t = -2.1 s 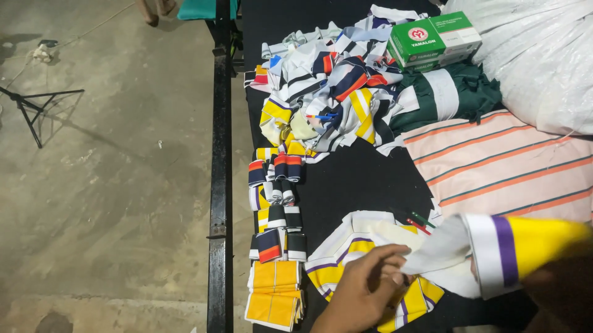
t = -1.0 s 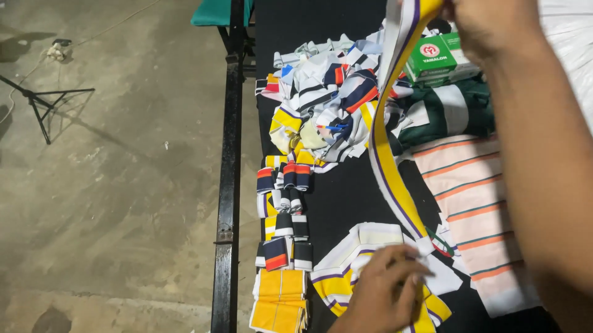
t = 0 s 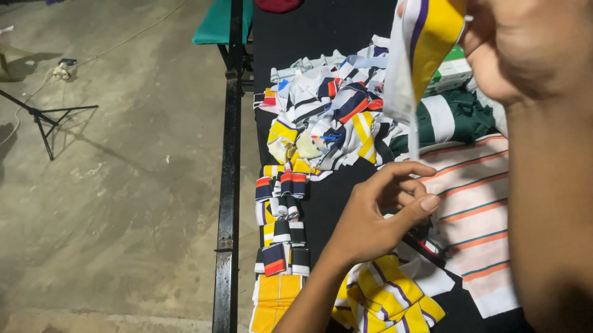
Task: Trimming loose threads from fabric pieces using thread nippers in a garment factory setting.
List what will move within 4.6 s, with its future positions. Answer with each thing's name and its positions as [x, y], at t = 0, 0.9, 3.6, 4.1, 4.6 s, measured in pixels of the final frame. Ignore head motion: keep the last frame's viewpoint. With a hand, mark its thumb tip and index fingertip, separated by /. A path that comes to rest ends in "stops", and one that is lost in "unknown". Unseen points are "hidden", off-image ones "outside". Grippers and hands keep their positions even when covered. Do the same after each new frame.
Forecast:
narrow yellow fabric strip with purple and white edge: [428, 46] [373, 170] [349, 99] stops
left hand: [430, 198]/[431, 179] [378, 95]/[376, 89] unknown
right hand: outside [383, 176]/[382, 186] [356, 311]/[348, 309] unknown

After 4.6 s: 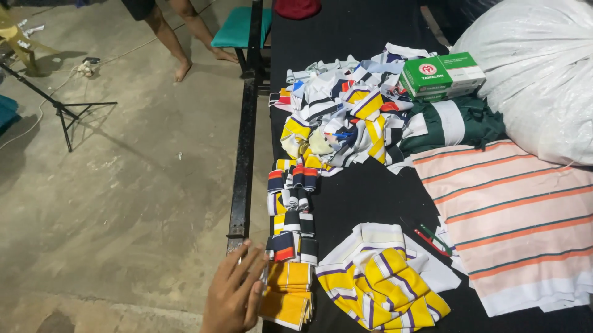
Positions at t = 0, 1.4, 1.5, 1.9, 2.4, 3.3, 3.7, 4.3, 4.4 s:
large yellow, white and purple striped fabric: [382, 280] [371, 278] [356, 272] [322, 246] [348, 262] [371, 277] [362, 264] [347, 260] [347, 262]
left hand: [263, 282]/[270, 257] [351, 233]/[351, 235] [323, 222]/[323, 222] [396, 259]/[387, 231] [352, 225]/[348, 230] [374, 246]/[371, 252] [331, 220]/[328, 223] [352, 234]/[347, 254] [350, 235]/[348, 254]

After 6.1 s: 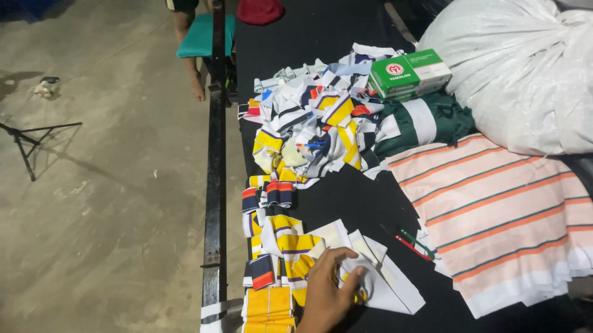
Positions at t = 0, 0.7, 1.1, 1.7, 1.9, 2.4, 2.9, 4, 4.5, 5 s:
red and green thread nippers: [411, 243] [409, 230] [391, 255] [398, 274] [398, 274] [400, 270] [395, 271] [397, 272] [403, 271] [396, 256]
left hand: [364, 269]/[360, 258] [362, 272]/[363, 250] [365, 277]/[361, 257] [371, 292]/[375, 270] [372, 293]/[376, 272] [370, 293]/[376, 272] [374, 286]/[374, 272] [376, 292]/[378, 275] [373, 286]/[376, 271] [354, 271]/[354, 247]

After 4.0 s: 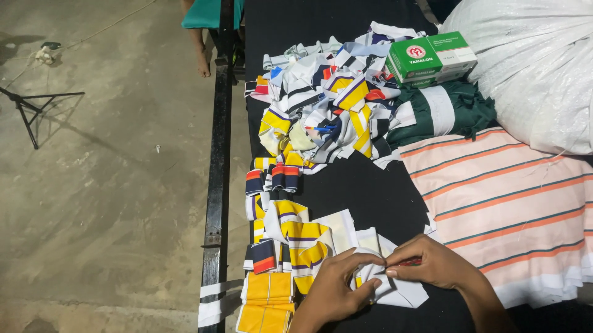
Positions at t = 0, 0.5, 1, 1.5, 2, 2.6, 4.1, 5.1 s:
large yellow, white and purple striped fabric: [320, 252] [319, 251] [323, 251] [348, 242] [356, 260] [333, 263] [331, 263] [331, 258]
red and green thread nippers: [402, 264] [408, 262] [402, 247] [467, 221] [442, 236] [419, 251] [413, 257] [416, 251]
left hand: [380, 282]/[383, 265] [377, 277]/[382, 261] [359, 260]/[361, 236] [354, 247]/[355, 244] [330, 234]/[325, 225] [377, 280]/[383, 265] [371, 264]/[359, 259] [363, 273]/[377, 279]
right hand: [386, 273]/[380, 276] [409, 266]/[396, 266] [377, 259]/[385, 256] [438, 224]/[436, 224] [415, 245]/[411, 237] [396, 264]/[381, 263] [386, 270]/[396, 280] [390, 263]/[405, 270]

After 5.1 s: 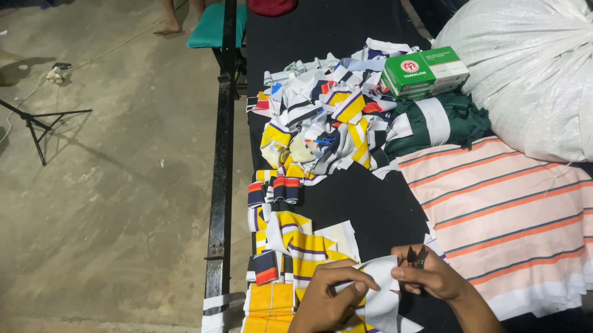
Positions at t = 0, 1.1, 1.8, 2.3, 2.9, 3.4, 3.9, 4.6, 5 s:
red and green thread nippers: [416, 259] [408, 250] [402, 271] [397, 271] [394, 268] [397, 268] stops
left hand: [363, 280]/[377, 287] [372, 279]/[372, 263] [377, 281]/[374, 261] [377, 283]/[376, 262] [377, 283]/[376, 262] [376, 281]/[374, 260] [378, 283]/[377, 261] [373, 276]/[376, 261] [375, 282]/[379, 264]
right hand: [391, 271]/[405, 278] [384, 259]/[386, 265] [398, 274]/[384, 275] [390, 274]/[378, 272] [387, 272]/[375, 265] [393, 273]/[380, 270] [387, 271]/[379, 276] stops

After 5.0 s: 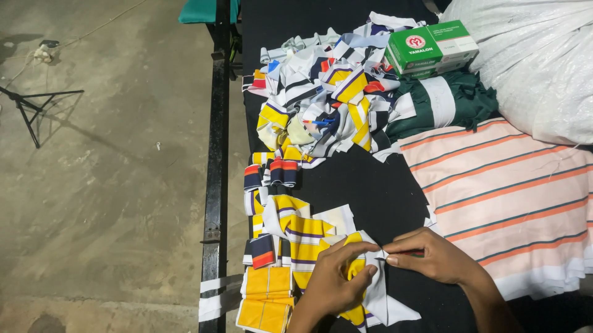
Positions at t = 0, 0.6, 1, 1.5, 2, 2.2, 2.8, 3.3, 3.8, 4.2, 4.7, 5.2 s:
red and green thread nippers: [398, 253] [399, 257] [399, 256] [401, 256] [402, 255] [402, 256] [395, 257] [396, 256] [397, 255] [417, 235] [420, 243] [407, 245]
left hand: [374, 267]/[378, 249] [376, 269]/[380, 251] [375, 265]/[377, 254] [376, 269]/[378, 255] [374, 269]/[377, 253] [375, 268]/[377, 253] [375, 270]/[377, 250] [376, 272]/[379, 250] [375, 271]/[378, 248] [369, 266]/[379, 256] [375, 265]/[367, 253] [367, 253]/[359, 240]
right hand: [387, 260]/[376, 257] [388, 263]/[379, 264] [390, 262]/[377, 260] [386, 266]/[375, 263] [388, 262]/[380, 262] [390, 263]/[387, 266] [383, 263]/[377, 266] [380, 263]/[381, 270] [385, 263]/[379, 266] [399, 247]/[383, 241] [404, 261]/[401, 258] [394, 261]/[399, 260]

